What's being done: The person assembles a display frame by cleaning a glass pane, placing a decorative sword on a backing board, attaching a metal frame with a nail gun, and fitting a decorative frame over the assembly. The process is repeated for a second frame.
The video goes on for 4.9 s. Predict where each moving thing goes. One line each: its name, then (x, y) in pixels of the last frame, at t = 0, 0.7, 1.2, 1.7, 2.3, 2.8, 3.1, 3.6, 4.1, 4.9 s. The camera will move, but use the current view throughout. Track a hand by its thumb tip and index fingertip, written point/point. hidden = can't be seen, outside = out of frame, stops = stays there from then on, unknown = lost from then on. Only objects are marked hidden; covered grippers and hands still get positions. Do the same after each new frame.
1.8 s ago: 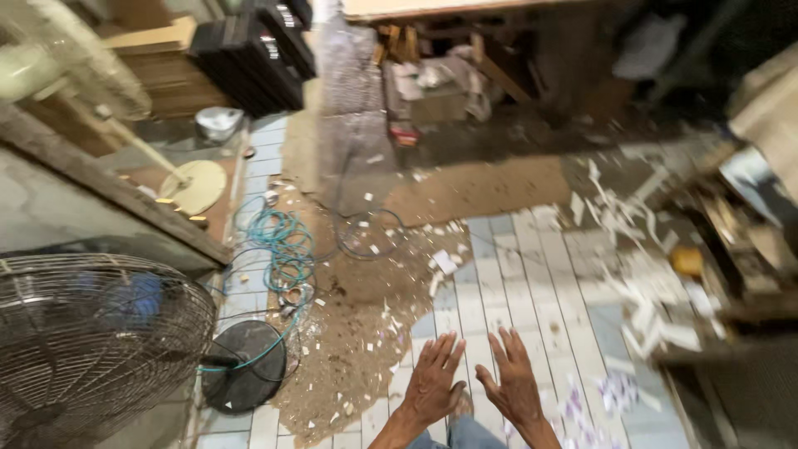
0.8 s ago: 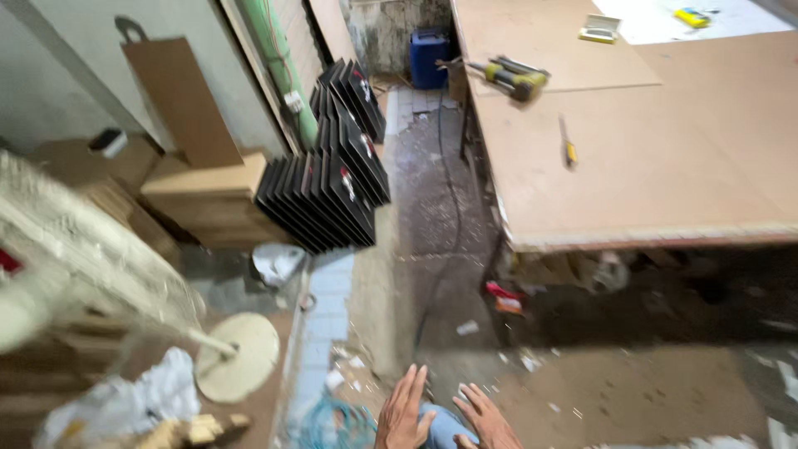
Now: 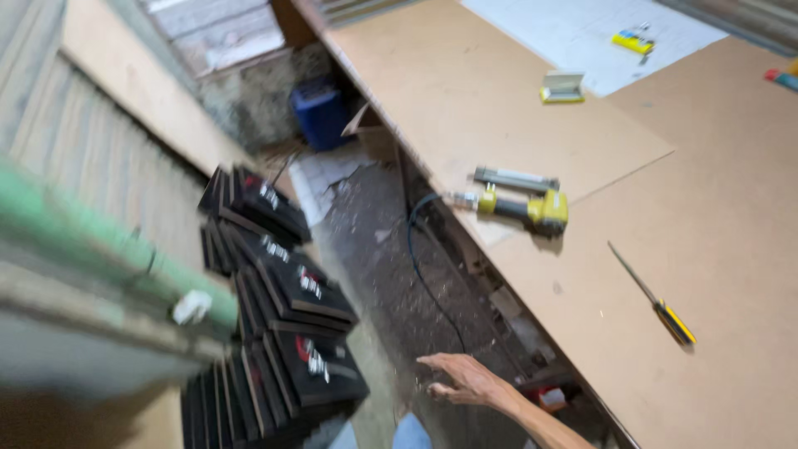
white and gold picture frame with glass pane: hidden outside outside outside outside outside (445, 45) (442, 87) (452, 1) (456, 8)
left hand: (383, 411)/(376, 403) (348, 149)/(349, 148) outside outside outside outside (400, 5)/(422, 18) (412, 67)/(413, 69) outside outside
right hand: (432, 388)/(417, 357) (495, 177)/(500, 172) (446, 11)/(451, 4) outside outside (564, 11)/(562, 21) (520, 139)/(541, 136) (510, 149)/(518, 160) (524, 98)/(546, 95) (545, 92)/(569, 92)

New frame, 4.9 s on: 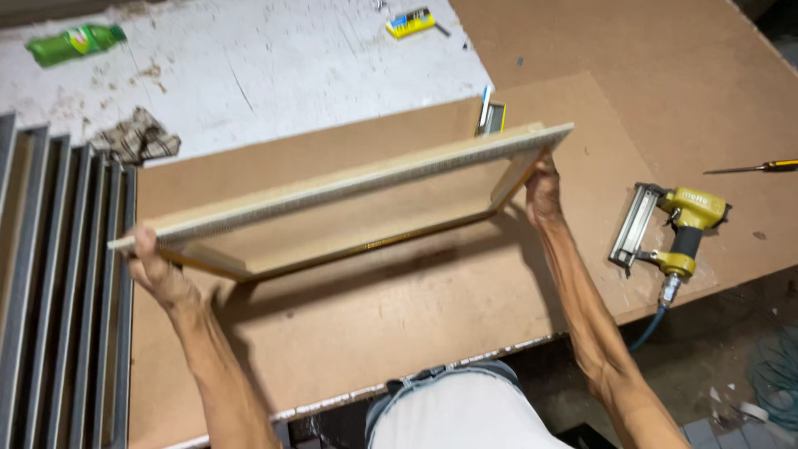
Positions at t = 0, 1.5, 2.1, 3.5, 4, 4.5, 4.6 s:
white and gold picture frame with glass pane: (355, 212) (413, 107) (425, 64) (402, 224) (409, 271) (405, 263) (405, 263)
left hand: (144, 229)/(148, 224) (285, 73)/(262, 45) (296, 66)/(298, 63) (329, 294)/(336, 282) (365, 383)/(367, 372) (238, 348)/(232, 346) (240, 355)/(236, 352)
right hand: (540, 156)/(539, 131) outside/(310, 41) (608, 117)/(529, 80) (374, 228)/(336, 201) (424, 342)/(389, 299) (195, 165)/(167, 145) (146, 145)/(111, 127)

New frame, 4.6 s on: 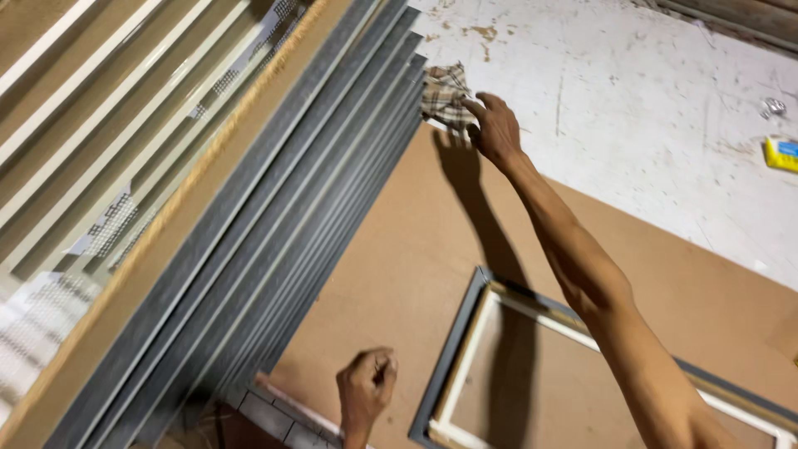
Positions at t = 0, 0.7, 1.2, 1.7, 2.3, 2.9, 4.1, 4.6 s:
white and gold picture frame with glass pane: (598, 399) (598, 399) (598, 399) (578, 420) (594, 425) (595, 425) (551, 411) (564, 406)
plaid cleaning cloth: (446, 96) (676, 160) (700, 414) (692, 435) (560, 394) (479, 378) (555, 398) outside
left hand: (390, 360)/(388, 353) (414, 344)/(410, 329) outside (434, 332)/(446, 312) (440, 341)/(451, 320) (443, 336)/(454, 317) (437, 341)/(442, 322) (455, 338)/(465, 321)
right hand: (461, 119)/(452, 86) (742, 172)/(733, 179) outside/(743, 430) outside/(667, 414) (562, 429)/(546, 403) (462, 403)/(467, 354) (521, 422)/(535, 374) outside/(682, 434)

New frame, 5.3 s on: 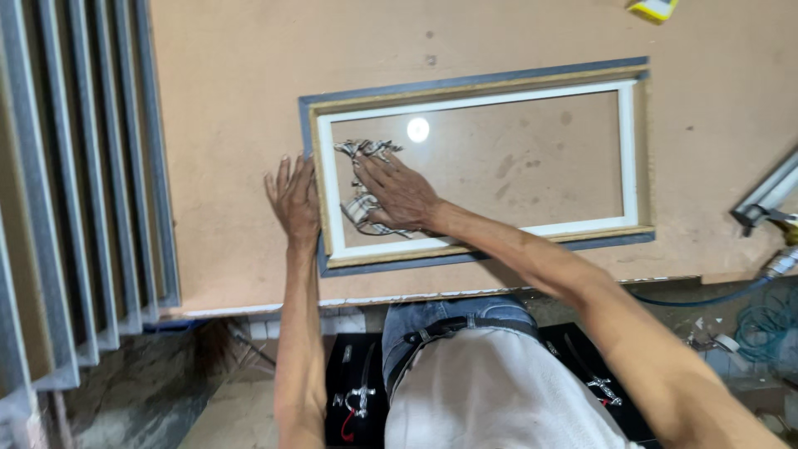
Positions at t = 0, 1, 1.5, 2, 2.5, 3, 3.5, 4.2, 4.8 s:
white and gold picture frame with glass pane: (480, 167) (463, 153) (456, 184) (471, 100) (504, 155) (476, 172) (471, 169) (596, 176) (596, 176)
plaid cleaning cloth: (368, 187) (765, 66) stops
left hand: (312, 174)/(313, 155) (242, 111)/(269, 119) (274, 191)/(264, 178) (242, 140)/(235, 130) (206, 156)/(163, 133) (291, 230)/(293, 221) (497, 93)/(478, 71) (500, 123)/(497, 85) (533, 382)/(536, 374)
right hand: (368, 216)/(359, 168) (690, 86)/(657, 95) (640, 178)/(651, 155) (712, 96)/(721, 87) outside (696, 222)/(692, 213) (498, 258)/(486, 257) (508, 298)/(501, 291) (510, 431)/(513, 434)

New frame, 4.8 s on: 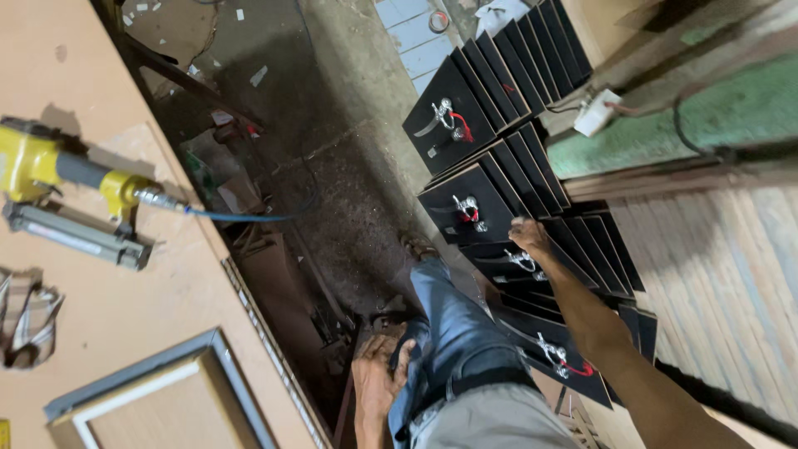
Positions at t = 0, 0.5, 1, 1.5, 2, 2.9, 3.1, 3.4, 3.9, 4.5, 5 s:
black backing board with decorative sword: (468, 210) (465, 217) (454, 187) (388, 14) (77, 117) outside outside outside outside outside outside
left hand: (408, 341)/(401, 332) (407, 332)/(400, 323) (380, 302)/(370, 293) (320, 228)/(302, 207) (305, 207)/(274, 186) outside outside outside outside outside outside
right hand: (505, 228)/(509, 217) (477, 219)/(487, 210) (501, 190)/(503, 186) (563, 94)/(565, 75) (367, 127)/(360, 109) outside outside outside (82, 371)/(32, 384) (132, 350)/(94, 353) (160, 334)/(120, 336)

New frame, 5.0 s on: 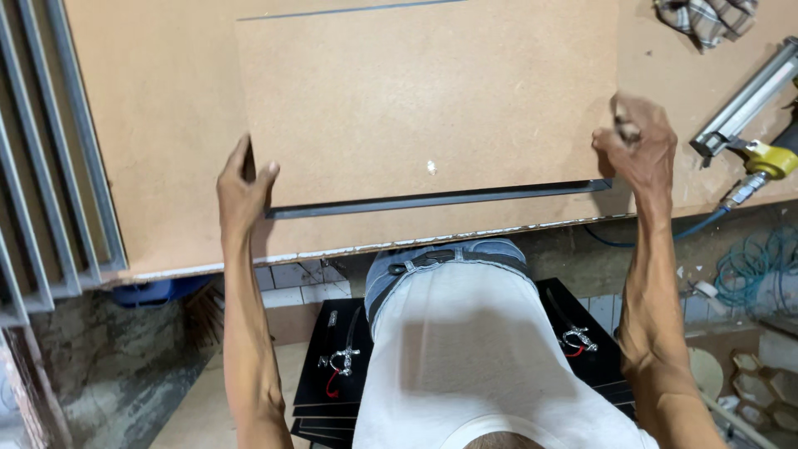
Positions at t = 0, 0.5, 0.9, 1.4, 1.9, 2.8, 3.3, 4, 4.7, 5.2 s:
black backing board with decorative sword: (430, 100) (425, 102) (419, 103) (418, 100) (423, 111) (424, 110) (476, 91) (531, 50) (409, 117) (414, 115)
left hand: (275, 167)/(246, 137) (305, 217)/(258, 165) (302, 218)/(255, 171) (304, 221)/(259, 173) (411, 94)/(382, 45) (526, 57)/(517, 8) (578, 173)/(599, 119) (550, 110)/(566, 76) (289, 144)/(240, 167) (296, 141)/(241, 163)
right hand: (600, 138)/(616, 103) (583, 184)/(604, 138) (581, 190)/(599, 138) (580, 191)/(595, 137) (581, 188)/(597, 136) (572, 195)/(597, 143) (549, 192)/(577, 155) (574, 139)/(592, 118) (568, 133)/(587, 124) (572, 130)/(594, 120)

